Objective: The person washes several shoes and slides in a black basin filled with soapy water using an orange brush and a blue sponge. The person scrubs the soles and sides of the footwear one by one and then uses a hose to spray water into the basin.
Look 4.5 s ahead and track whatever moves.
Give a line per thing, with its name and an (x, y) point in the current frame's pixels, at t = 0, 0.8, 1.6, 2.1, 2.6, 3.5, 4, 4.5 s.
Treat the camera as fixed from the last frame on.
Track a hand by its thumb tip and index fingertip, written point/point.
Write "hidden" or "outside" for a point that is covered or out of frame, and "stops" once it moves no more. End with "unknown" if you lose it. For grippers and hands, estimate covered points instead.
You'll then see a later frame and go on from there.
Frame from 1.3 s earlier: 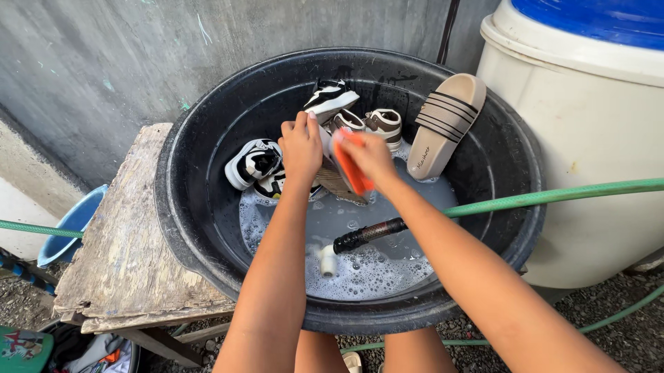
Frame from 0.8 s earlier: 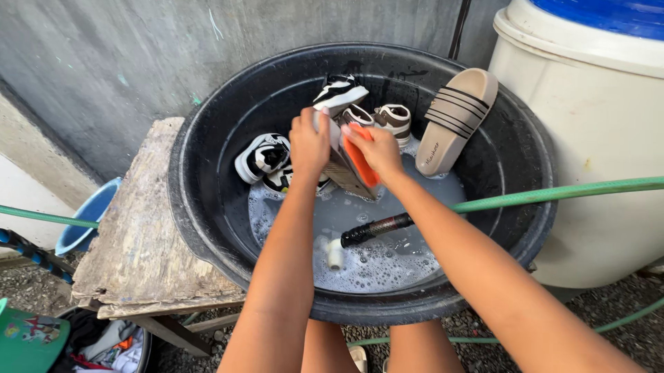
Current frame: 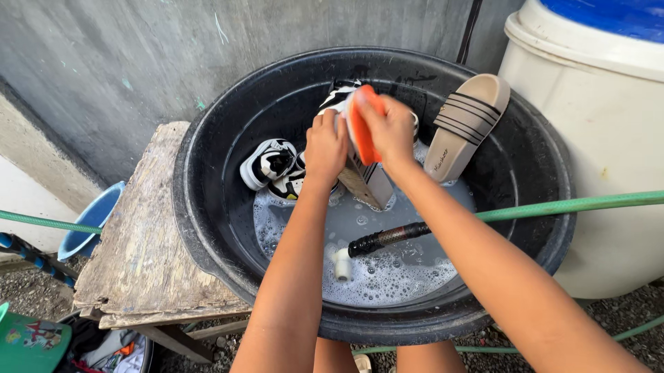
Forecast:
beige slide sandal with black stripes: (360, 173) (361, 171) (359, 167) (355, 159) (354, 163) (351, 162) (350, 158) (354, 162)
orange scrub brush: (362, 125) (362, 126) (369, 132) (416, 183) (442, 201) stops
left hand: (342, 118)/(337, 115) (336, 113)/(332, 113) (336, 113)/(329, 114) (324, 113)/(321, 114) (353, 139)/(318, 115) stops
right hand: (364, 104)/(364, 119) (362, 108)/(363, 125) (365, 113)/(368, 127) (392, 172)/(401, 171) (413, 225)/(416, 214) (315, 254)/(299, 232) (346, 243)/(335, 246) (376, 272)/(361, 248)

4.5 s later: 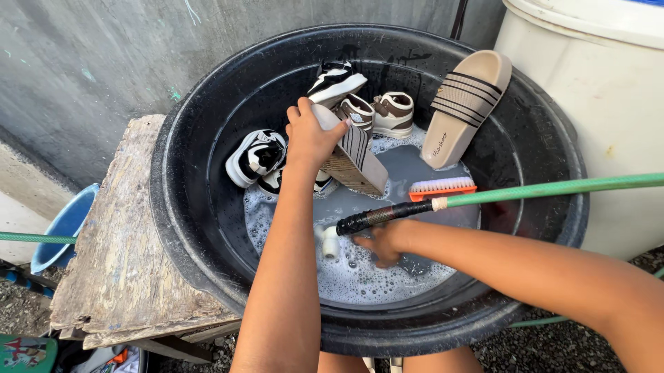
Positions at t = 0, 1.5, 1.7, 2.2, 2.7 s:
left hand: (349, 126)/(309, 103) (353, 131)/(316, 105) (353, 123)/(326, 103) (345, 123)/(313, 104) (345, 129)/(306, 94)
right hand: (380, 269)/(361, 244) (326, 281)/(319, 272) (292, 256)/(282, 243) (291, 250)/(284, 228) (370, 209)/(363, 195)

